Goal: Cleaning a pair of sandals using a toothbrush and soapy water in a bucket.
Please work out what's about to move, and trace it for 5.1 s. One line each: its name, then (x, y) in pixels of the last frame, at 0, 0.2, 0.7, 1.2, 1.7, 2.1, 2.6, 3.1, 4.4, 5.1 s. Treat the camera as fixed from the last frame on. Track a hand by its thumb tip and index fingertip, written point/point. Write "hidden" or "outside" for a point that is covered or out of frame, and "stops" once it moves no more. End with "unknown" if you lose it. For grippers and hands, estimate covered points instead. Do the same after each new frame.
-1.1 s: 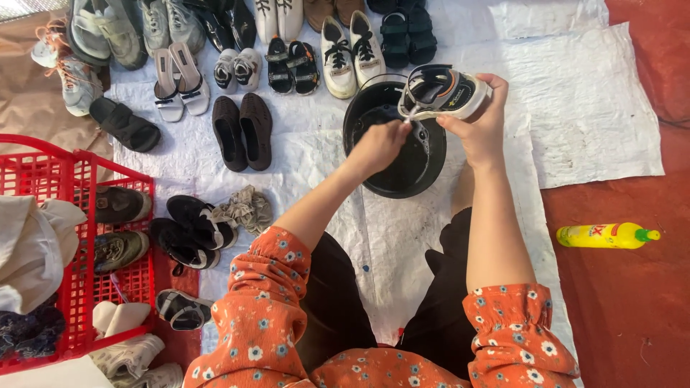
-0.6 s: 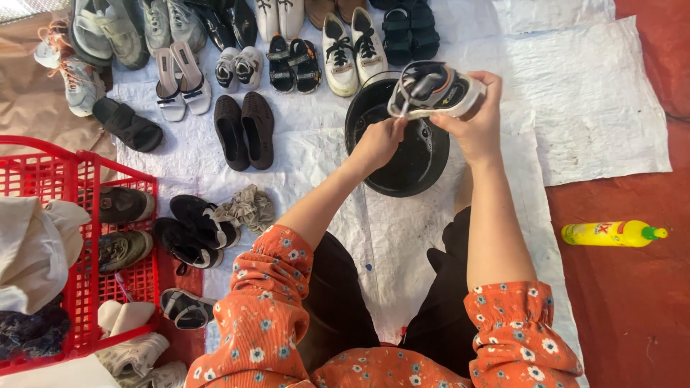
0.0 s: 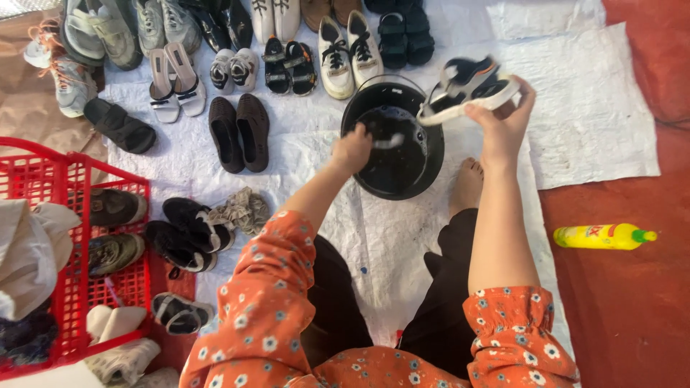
gray and black sandal with white sole: (467, 92) (459, 100) (471, 102) (462, 102) (475, 93) (476, 89) (487, 98) (483, 107) (418, 120) (406, 138)
white and purple toothbrush: (379, 142) (382, 142) (389, 140) (402, 127) (404, 117) (399, 119) (366, 144) (392, 156) (404, 114) (396, 126)
left hand: (367, 143)/(367, 142) (374, 161)/(371, 163) (370, 146)/(371, 145) (402, 128)/(408, 130) (395, 126)/(398, 134) (387, 131)/(390, 140) (358, 142)/(354, 144) (377, 149)/(377, 150) (402, 133)/(399, 124) (391, 135)/(396, 126)
right hand: (468, 108)/(510, 81) (464, 114)/(499, 74) (483, 112)/(511, 69) (473, 112)/(489, 80) (478, 108)/(506, 80) (478, 105)/(512, 78) (512, 84)/(528, 106) (519, 87)/(526, 115) (419, 105)/(447, 106) (421, 159)/(421, 100)

